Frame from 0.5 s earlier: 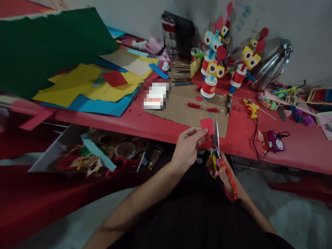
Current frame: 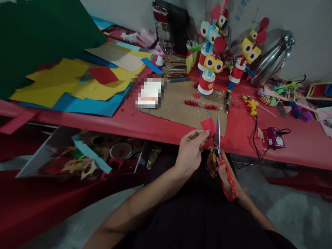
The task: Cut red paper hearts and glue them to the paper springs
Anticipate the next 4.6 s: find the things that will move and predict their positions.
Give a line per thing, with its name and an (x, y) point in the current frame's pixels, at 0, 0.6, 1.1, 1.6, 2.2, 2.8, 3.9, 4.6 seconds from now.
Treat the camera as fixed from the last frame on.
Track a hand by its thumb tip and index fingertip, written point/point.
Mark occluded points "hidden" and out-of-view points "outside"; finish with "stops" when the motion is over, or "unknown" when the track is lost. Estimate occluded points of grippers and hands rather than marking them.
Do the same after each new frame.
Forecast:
left hand: (213, 131)/(206, 134) (214, 130)/(206, 133) (214, 131)/(206, 133) (214, 131)/(205, 133) (210, 129)/(200, 130) (214, 132)/(207, 133) (206, 128)/(201, 123) (205, 130)/(201, 123)
right hand: (221, 165)/(209, 160) (220, 166)/(210, 158) (218, 165)/(213, 165) (218, 166)/(212, 162) (217, 167)/(212, 163) (221, 163)/(216, 166) (225, 167)/(215, 162) (225, 168)/(217, 165)

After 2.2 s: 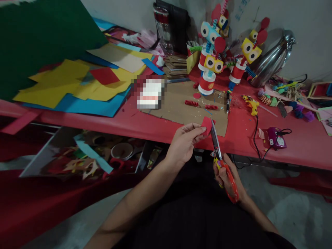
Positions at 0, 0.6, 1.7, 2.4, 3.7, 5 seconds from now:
scissors with red and yellow handles: (219, 158) (220, 156) (224, 160) (224, 160) (223, 160) (235, 149)
red paper piece, heart cutout: (207, 125) (209, 128) (208, 129) (208, 130) (214, 127) (209, 136)
left hand: (210, 129)/(200, 130) (214, 132)/(207, 133) (206, 128)/(201, 123) (206, 130)/(201, 123) (214, 129)/(208, 127) (209, 133)/(206, 123)
right hand: (217, 167)/(212, 163) (221, 164)/(217, 167) (225, 168)/(215, 162) (225, 168)/(217, 165) (221, 167)/(213, 160) (229, 154)/(225, 153)

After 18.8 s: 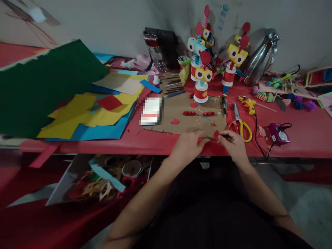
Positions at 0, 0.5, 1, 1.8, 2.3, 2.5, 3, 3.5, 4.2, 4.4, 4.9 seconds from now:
red paper piece, heart cutout: (216, 134) (222, 102) (227, 97) (217, 112) stops
red paper spring: (209, 113) (211, 108) (213, 102) (207, 103) (209, 114) (212, 120) (209, 106) (207, 103) stops
yellow hot glue gun: (248, 104) (248, 104) (248, 104) (248, 104) (248, 104) (248, 104) (248, 97) (234, 101) (234, 105) (232, 104) (245, 101)
right hand: (217, 135)/(217, 134) (221, 107)/(223, 107) (224, 103)/(224, 106) (216, 120)/(217, 119) (247, 109)/(245, 109) (247, 110)/(251, 109) (241, 105)/(247, 105) (234, 105)/(234, 111) (231, 112)/(231, 110) (231, 112)/(231, 109) (240, 104)/(244, 110)

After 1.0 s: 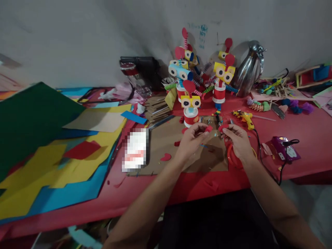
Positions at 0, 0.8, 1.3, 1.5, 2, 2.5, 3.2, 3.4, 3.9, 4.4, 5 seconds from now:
red paper piece, heart cutout: (224, 127) (215, 139) (214, 141) stops
red paper spring: (207, 129) (201, 130) (205, 141) (210, 149) (203, 134) (201, 130) (201, 131) stops
yellow hot glue gun: (245, 119) (245, 119) (245, 119) (245, 119) (245, 113) (232, 127) (232, 130) (230, 130) (243, 120) (240, 122) (240, 122)
left hand: (210, 132)/(208, 129) (205, 133)/(204, 129) (209, 146)/(212, 143) (212, 153)/(214, 152) (208, 137)/(208, 133) (205, 133)/(204, 130) (205, 135)/(204, 131) (205, 135)/(204, 131) (204, 133)/(203, 130) (205, 133)/(205, 130) (205, 135)/(205, 132)
right hand: (221, 129)/(221, 130) (215, 144)/(215, 143) (246, 125)/(244, 125) (246, 124)/(249, 122) (239, 122)/(245, 121) (233, 133)/(234, 136) (231, 138)/(230, 133) (230, 138)/(229, 133) (238, 122)/(243, 128) (220, 141)/(215, 139) (219, 142)/(213, 140)

